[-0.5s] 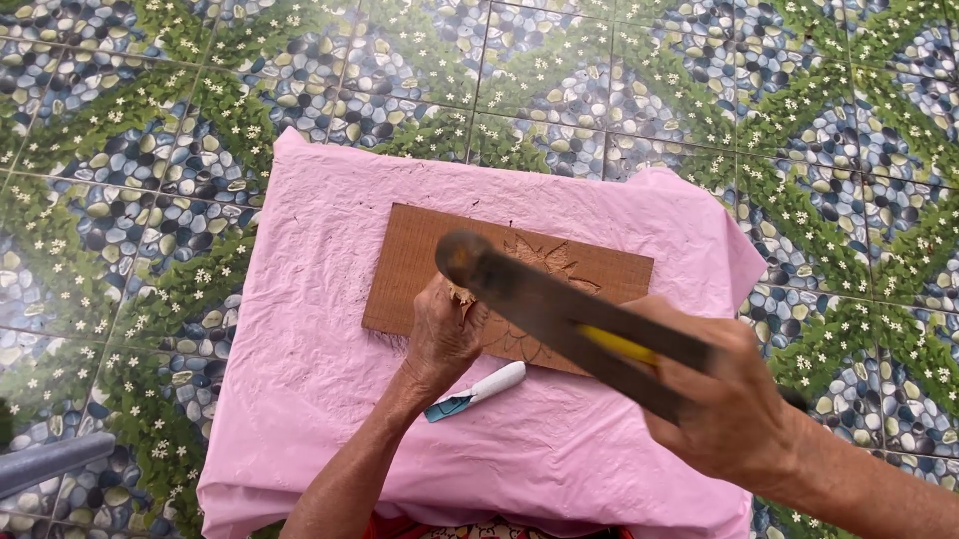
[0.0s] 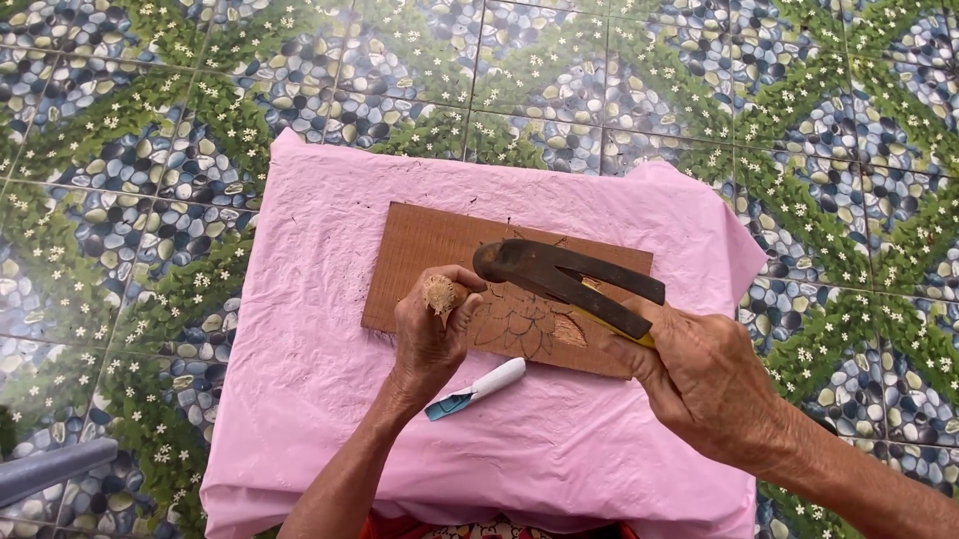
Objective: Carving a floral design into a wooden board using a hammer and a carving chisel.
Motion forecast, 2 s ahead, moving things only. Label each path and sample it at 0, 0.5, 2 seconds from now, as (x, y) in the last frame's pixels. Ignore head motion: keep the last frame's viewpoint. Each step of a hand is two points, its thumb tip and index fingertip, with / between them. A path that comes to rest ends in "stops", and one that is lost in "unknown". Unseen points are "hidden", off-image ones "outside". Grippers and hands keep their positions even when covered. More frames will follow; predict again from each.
claw hammer with yellow handle: (572, 290) (562, 298) (590, 315)
wooden-handled carving chisel: (442, 296) (451, 297) (471, 290)
left hand: (477, 289)/(469, 294) (482, 294)/(472, 292) (493, 289)/(481, 276)
right hand: (609, 346)/(605, 283) (605, 355)/(600, 297) (639, 358)/(619, 319)

